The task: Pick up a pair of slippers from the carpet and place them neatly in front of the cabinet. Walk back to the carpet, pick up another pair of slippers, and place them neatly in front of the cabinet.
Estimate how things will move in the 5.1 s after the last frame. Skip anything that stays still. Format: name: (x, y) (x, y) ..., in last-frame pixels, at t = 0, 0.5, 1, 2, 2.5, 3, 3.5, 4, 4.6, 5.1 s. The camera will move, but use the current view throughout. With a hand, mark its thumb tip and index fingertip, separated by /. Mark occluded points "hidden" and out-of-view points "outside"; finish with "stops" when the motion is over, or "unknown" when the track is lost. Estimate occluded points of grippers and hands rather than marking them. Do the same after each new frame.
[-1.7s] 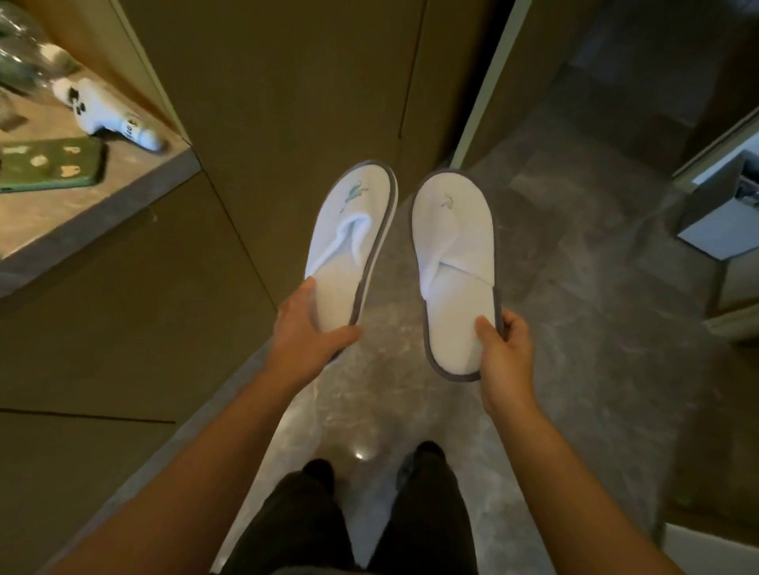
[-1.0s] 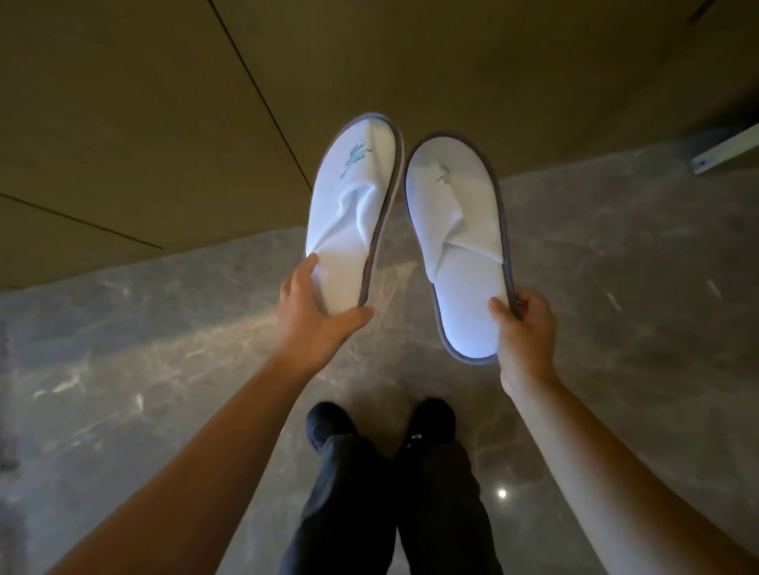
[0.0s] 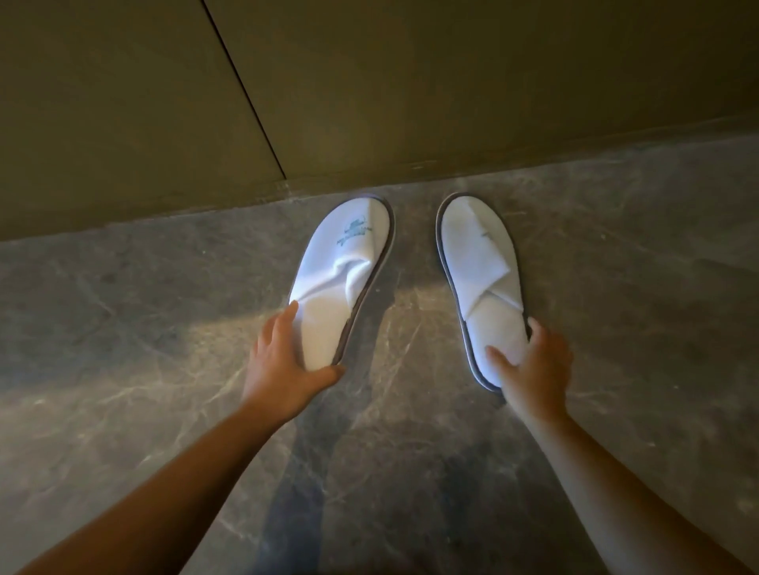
white slipper with green logo: (339, 285) (320, 285) (299, 305) (300, 288) (300, 289) (300, 290) (295, 290) (259, 300) stops
white slipper with creased upper: (484, 290) (496, 289) (494, 288) (499, 284) (393, 278) (393, 276) (390, 277) hidden hidden hidden
left hand: (340, 369)/(293, 299) (324, 370)/(277, 302) (320, 409)/(298, 338) (334, 383)/(319, 326) (332, 382)/(321, 325) (331, 384)/(320, 324) (326, 368)/(309, 316) unknown
right hand: (484, 346)/(528, 322) (466, 351)/(494, 308) (372, 392)/(394, 328) (474, 363)/(517, 323) (376, 357)/(420, 306) (376, 364)/(409, 307) (382, 339)/(403, 309) unknown

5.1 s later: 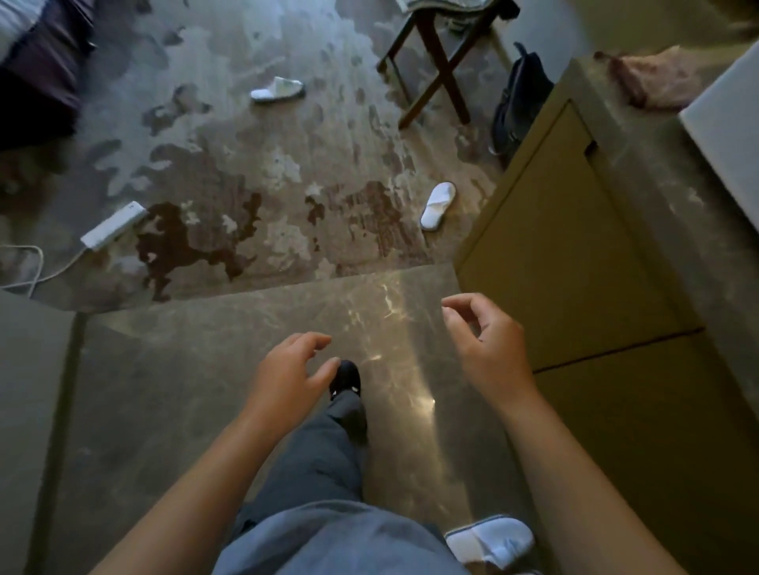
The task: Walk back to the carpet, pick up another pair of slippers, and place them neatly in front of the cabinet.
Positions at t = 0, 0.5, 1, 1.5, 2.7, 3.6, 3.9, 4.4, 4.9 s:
white slipper with gray trim: (438, 206) (438, 206) (438, 206) (438, 206) (436, 12) outside outside outside (306, 64)
left hand: (336, 355)/(332, 332) (377, 84)/(374, 77) (389, 66)/(385, 68) (400, 162)/(400, 158) outside outside outside (256, 28)/(249, 26) (272, 109)/(267, 91)
right hand: (442, 308)/(435, 304) (457, 149)/(453, 146) (454, 74)/(457, 73) (431, 181)/(446, 180) (423, 16)/(444, 18) outside outside outside (303, 70)/(309, 64)

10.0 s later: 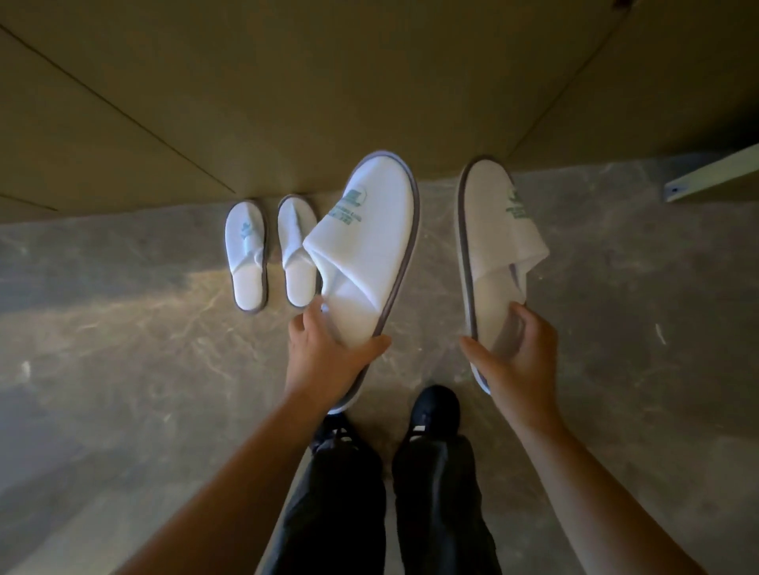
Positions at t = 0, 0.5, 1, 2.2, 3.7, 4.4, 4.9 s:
white slipper with gray trim: (362, 273) (375, 253) (389, 245) (439, 245) stops
white slipper with gray trim: (498, 270) (447, 247) (489, 252) (498, 260) (362, 251) stops
left hand: (387, 339)/(325, 293) (386, 283)/(351, 259) (400, 275)/(366, 251) (443, 295)/(443, 253) (368, 305)/(355, 269) (376, 305)/(367, 274) (377, 299)/(363, 270)
right hand: (456, 339)/(499, 305) (431, 284)/(458, 263) (463, 286)/(489, 275) (470, 302)/(500, 281) (371, 300)/(369, 265) (391, 302)/(397, 267) (417, 288)/(430, 259)

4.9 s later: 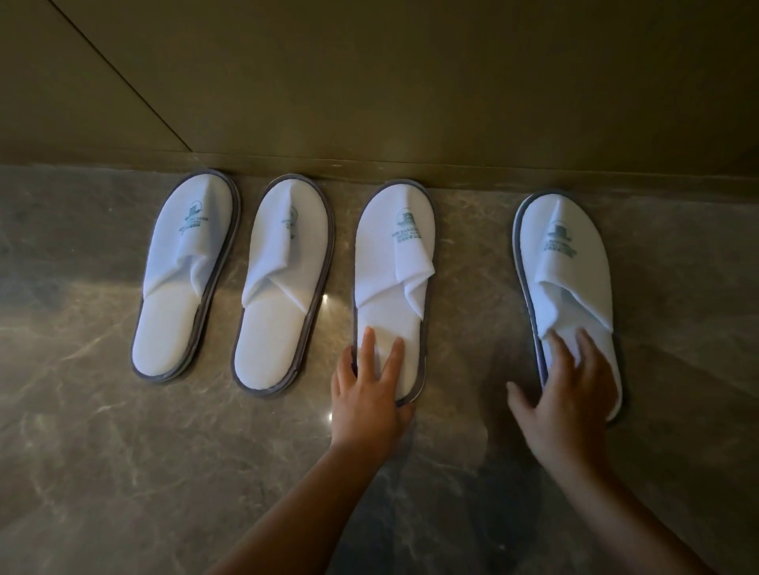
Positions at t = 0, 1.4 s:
white slipper with gray trim: (568, 303) (515, 296)
right hand: (506, 394)/(546, 337) (459, 373)/(531, 330)

